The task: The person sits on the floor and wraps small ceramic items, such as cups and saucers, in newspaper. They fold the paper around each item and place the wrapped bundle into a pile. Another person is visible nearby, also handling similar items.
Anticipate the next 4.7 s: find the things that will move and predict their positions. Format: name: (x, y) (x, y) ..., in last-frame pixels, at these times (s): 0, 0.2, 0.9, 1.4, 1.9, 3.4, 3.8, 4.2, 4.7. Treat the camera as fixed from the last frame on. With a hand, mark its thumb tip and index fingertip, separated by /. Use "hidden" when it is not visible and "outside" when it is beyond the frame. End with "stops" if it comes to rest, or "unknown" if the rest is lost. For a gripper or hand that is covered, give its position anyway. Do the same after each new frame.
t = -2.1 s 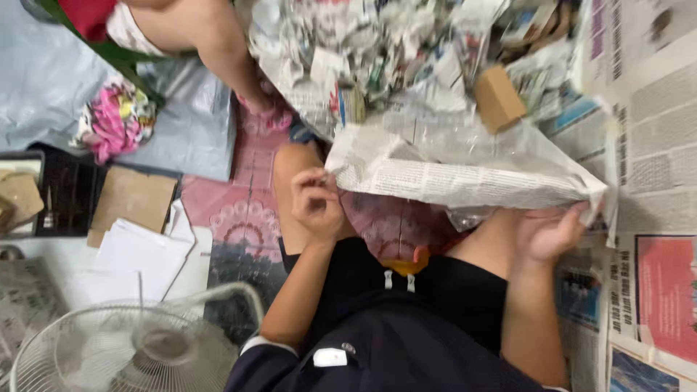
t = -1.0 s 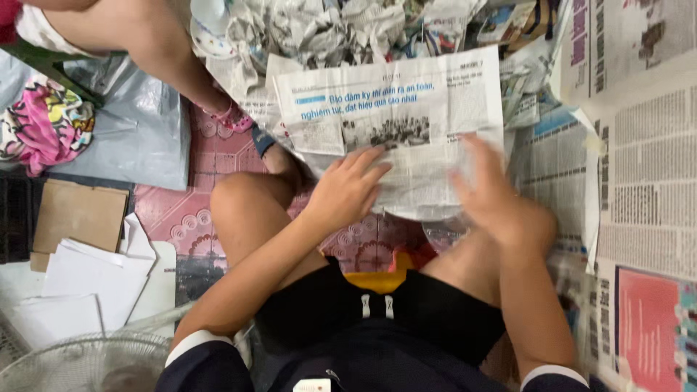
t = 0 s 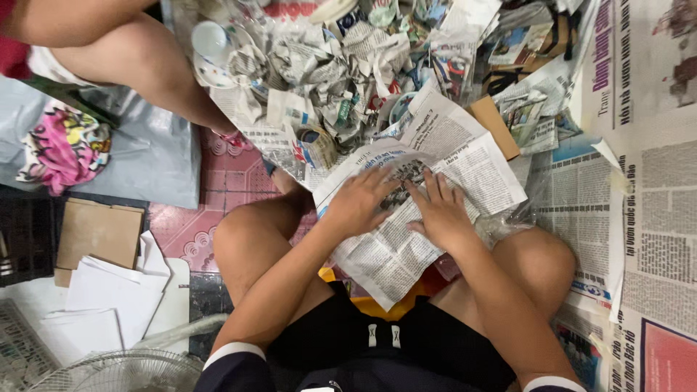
newspaper sheet with blue headline: (408, 201) (409, 205) (397, 214) (398, 204) (395, 221) (391, 217) (392, 221) (396, 223) (397, 225)
left hand: (390, 218)/(397, 180) (396, 246)/(403, 194) (389, 276)/(384, 250) (408, 255)/(413, 239) (397, 270)/(405, 216) (403, 270)/(415, 232) (384, 215)/(382, 182) (396, 218)/(389, 182) (395, 218)/(387, 182)
right hand: (409, 226)/(409, 183) (413, 219)/(418, 175) (387, 224)/(392, 179) (383, 218)/(383, 187) (393, 207)/(389, 190) (387, 201)/(390, 169) (394, 196)/(388, 178) outside outside

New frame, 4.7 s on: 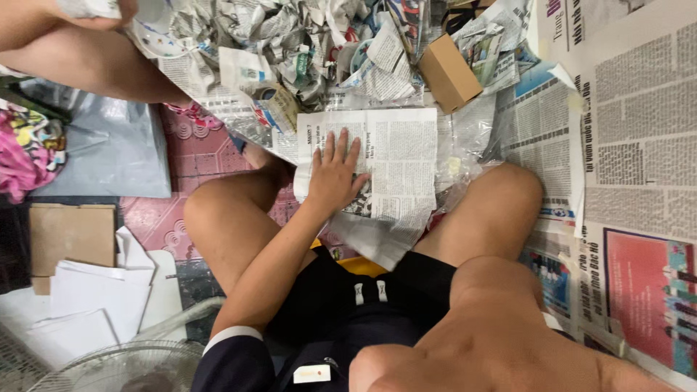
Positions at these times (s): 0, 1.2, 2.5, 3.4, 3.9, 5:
newspaper sheet with blue headline: (370, 180) (386, 165) (376, 159) (375, 163) (367, 171) (375, 166)
tall clear drinking glass: hidden outside (374, 113) (368, 125) (366, 122) (376, 128)
left hand: (368, 173)/(355, 137) (371, 177)/(359, 137) (365, 173)/(351, 140) (360, 171)/(349, 139) (358, 133)/(342, 102) (367, 153)/(356, 116)
right hand: outside outside (399, 125)/(398, 128) (399, 128)/(385, 136) (390, 123)/(375, 135) (376, 154)/(385, 109)

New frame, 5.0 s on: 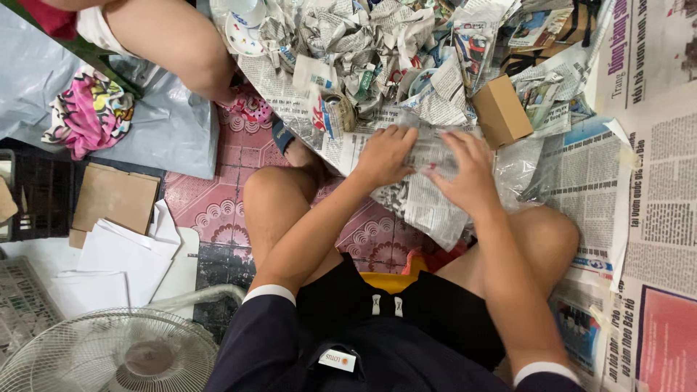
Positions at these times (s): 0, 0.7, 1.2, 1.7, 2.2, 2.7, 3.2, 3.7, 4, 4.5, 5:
newspaper sheet with blue headline: (419, 185) (423, 184) (417, 179) (424, 180) (422, 176) (426, 175) (415, 196) (413, 194) (415, 195) (422, 209) (416, 192)
left hand: (412, 172)/(410, 137) (407, 169)/(410, 142) (410, 160)/(422, 130) (417, 161)/(416, 143) (408, 184)/(411, 147) (410, 168)/(421, 130) (404, 165)/(419, 130) (403, 165)/(418, 129) (408, 166)/(416, 133) (411, 167)/(420, 140) (402, 171)/(421, 145)
right hand: (425, 173)/(442, 134) (419, 178)/(428, 143) (423, 167)/(431, 134) (429, 167)/(429, 160) (427, 189)/(424, 149) (432, 173)/(435, 136) (427, 168)/(436, 137) (419, 167)/(427, 129) (422, 172)/(427, 134) (424, 184)/(423, 145) (428, 188)/(432, 147)

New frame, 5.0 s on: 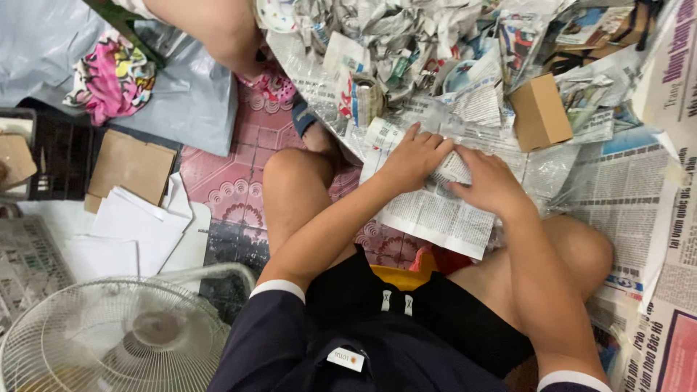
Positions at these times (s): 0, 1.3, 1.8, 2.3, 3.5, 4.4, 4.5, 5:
newspaper sheet with blue headline: (438, 191) (442, 176) (433, 164) (444, 156) (440, 176) (430, 173) (431, 169) (414, 175)
left hand: (425, 168)/(448, 144) (428, 186)/(444, 150) (441, 175)/(445, 141) (435, 173)/(444, 138) (432, 193)/(455, 154) (432, 191)/(448, 151) (426, 191)/(438, 149) (405, 198)/(403, 155)
right hand: (450, 188)/(459, 146) (457, 183)/(462, 145) (455, 181)/(455, 144) (454, 177)/(457, 136) (463, 203)/(463, 161) (468, 200)/(478, 148) (472, 195)/(479, 144) (471, 171)/(505, 150)

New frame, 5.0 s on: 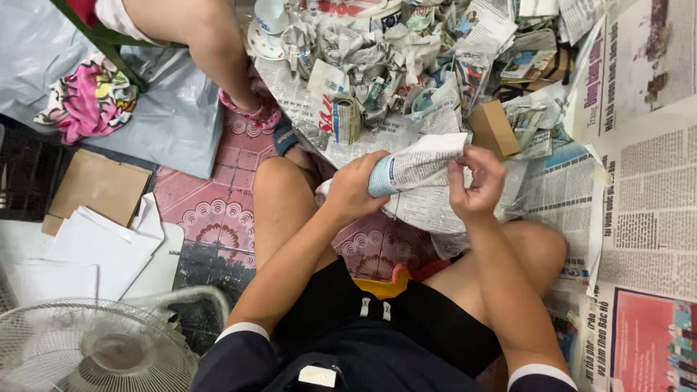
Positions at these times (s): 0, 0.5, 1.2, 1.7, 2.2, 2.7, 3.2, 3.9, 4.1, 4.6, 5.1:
newspaper sheet with blue headline: (397, 172) (374, 177) (383, 174) (376, 177) (380, 184) (395, 173) (389, 170) (417, 188) (414, 184) (431, 172) (475, 111)
left hand: (388, 196)/(387, 155) (389, 194)/(389, 154) (398, 192)/(394, 145) (394, 194)/(396, 149) (394, 201)/(401, 161) (410, 201)/(400, 154) (406, 187)/(390, 145) (402, 191)/(419, 157) (400, 186)/(418, 152) (411, 177)/(439, 142) (452, 144)/(438, 88)
right hand: (446, 166)/(472, 147) (417, 183)/(414, 176) (433, 181)/(435, 166) (403, 206)/(407, 175) (407, 217)/(407, 189) (438, 168)/(418, 156) (431, 173)/(388, 177) (436, 168)/(407, 172) (449, 174)/(413, 171) (446, 173)/(423, 168) (498, 113)/(473, 106)

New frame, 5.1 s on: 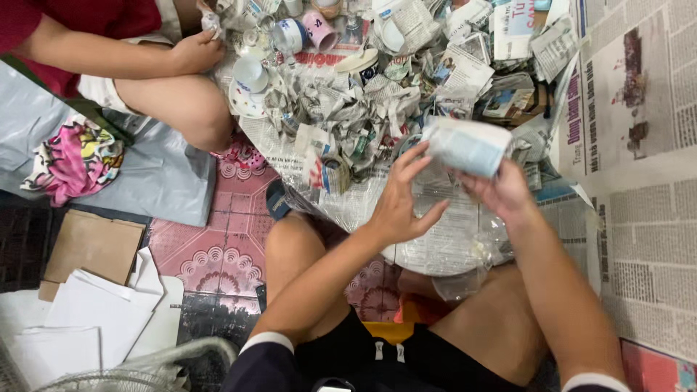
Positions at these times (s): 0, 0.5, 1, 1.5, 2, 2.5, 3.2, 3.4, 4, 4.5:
newspaper sheet with blue headline: (466, 147) (391, 33) (363, 38) (356, 33) stops
crumpled colorful newspaper piece: (522, 151) (522, 151) (522, 151) (522, 151) (522, 151) (518, 157) (544, 145) (535, 149) (405, 186) (419, 197)
left hand: (448, 201)/(428, 153) (446, 194)/(424, 142) (435, 192)/(426, 150) (436, 178)/(435, 134) (454, 187)/(462, 155) (441, 199)/(457, 172) (426, 186)/(435, 165) (421, 179)/(424, 167) (392, 185)/(395, 180) (387, 183)/(387, 171)
right hand: (490, 150)/(464, 142) (411, 38)/(411, 33) (376, 36)/(375, 23) (391, 61)/(390, 38) (569, 137)/(569, 120) (523, 155)/(526, 153) (568, 147)/(590, 140) (558, 153)/(576, 146) (451, 193)/(458, 177) (414, 221)/(408, 197)

